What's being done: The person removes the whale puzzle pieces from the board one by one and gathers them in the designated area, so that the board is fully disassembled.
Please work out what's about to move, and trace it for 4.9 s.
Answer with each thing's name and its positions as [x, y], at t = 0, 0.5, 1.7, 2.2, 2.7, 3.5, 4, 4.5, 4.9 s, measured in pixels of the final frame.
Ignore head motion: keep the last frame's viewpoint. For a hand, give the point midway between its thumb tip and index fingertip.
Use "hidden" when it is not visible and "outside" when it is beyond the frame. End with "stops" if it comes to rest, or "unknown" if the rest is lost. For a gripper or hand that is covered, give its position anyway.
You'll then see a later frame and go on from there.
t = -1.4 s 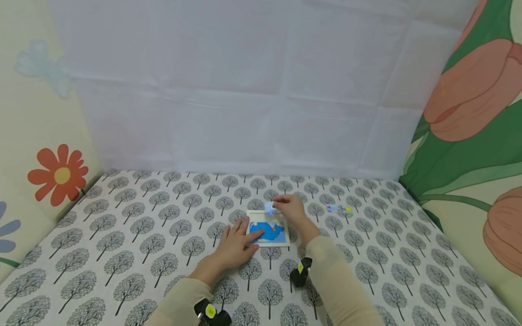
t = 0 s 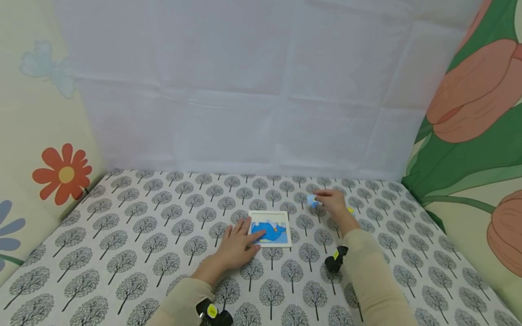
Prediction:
right hand: [298, 194] [303, 198] [304, 200] [304, 200] [304, 198] [286, 200] [278, 208] [272, 216] [269, 220]

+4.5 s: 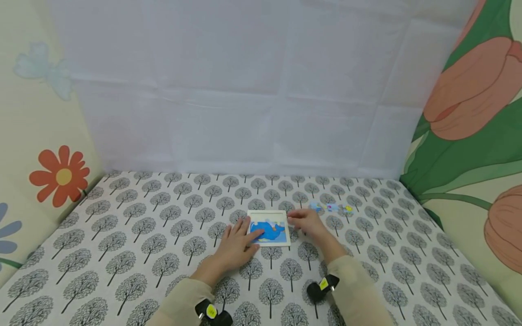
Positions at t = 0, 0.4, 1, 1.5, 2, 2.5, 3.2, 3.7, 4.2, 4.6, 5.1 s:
blue whale tail puzzle piece: [280, 227] [280, 227] [280, 227] [280, 227] [280, 227] [280, 227] [279, 227] [279, 226] [280, 224] [285, 221] [297, 216]
left hand: [245, 235] [248, 235] [256, 241] stops
right hand: [270, 215] [268, 219] [265, 223] [264, 224] [264, 224] [264, 224] [265, 222] [266, 221] [267, 219] [272, 215] [284, 210]

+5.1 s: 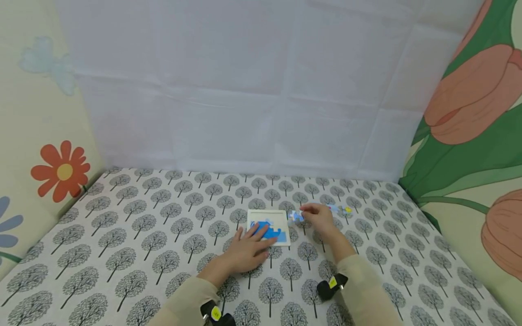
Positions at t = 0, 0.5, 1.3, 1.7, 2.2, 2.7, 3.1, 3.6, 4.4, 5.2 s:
blue whale tail puzzle piece: [297, 216] [313, 213] [342, 213] [349, 216] [354, 220] [355, 224] stops
right hand: [284, 210] [299, 207] [328, 208] [335, 210] [340, 213] [340, 217] [340, 218] [340, 218] [340, 217] [333, 208]

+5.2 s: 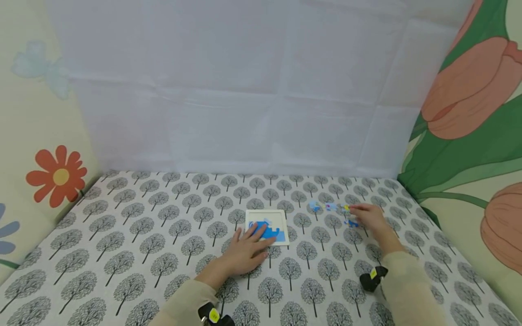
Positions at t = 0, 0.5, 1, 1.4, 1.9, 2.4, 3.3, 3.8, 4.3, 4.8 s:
right hand: [331, 206] [312, 203] [296, 203] [279, 205] [263, 211] [257, 215] [253, 221] stops

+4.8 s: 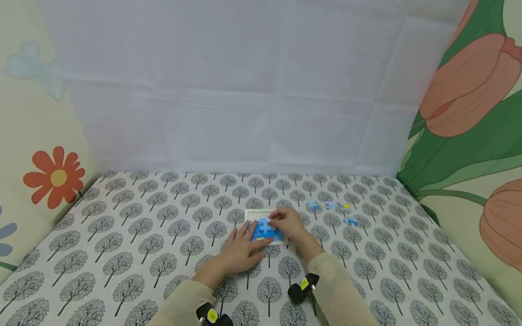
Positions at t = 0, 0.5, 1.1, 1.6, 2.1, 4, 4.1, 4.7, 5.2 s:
blue whale body puzzle piece: [265, 224] [265, 223] [277, 219] [290, 215] [311, 213] [335, 218] stops
right hand: [253, 219] [253, 219] [265, 212] [278, 209] [297, 206] [321, 211] stops

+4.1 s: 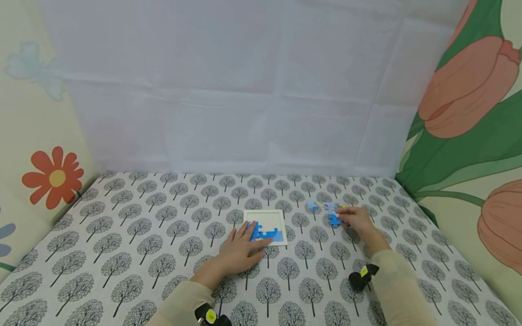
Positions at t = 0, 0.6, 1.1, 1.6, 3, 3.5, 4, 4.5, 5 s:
right hand: [320, 212] [320, 213] [320, 213] [321, 211] [282, 204] [257, 208] [246, 212] [244, 216] [243, 219]

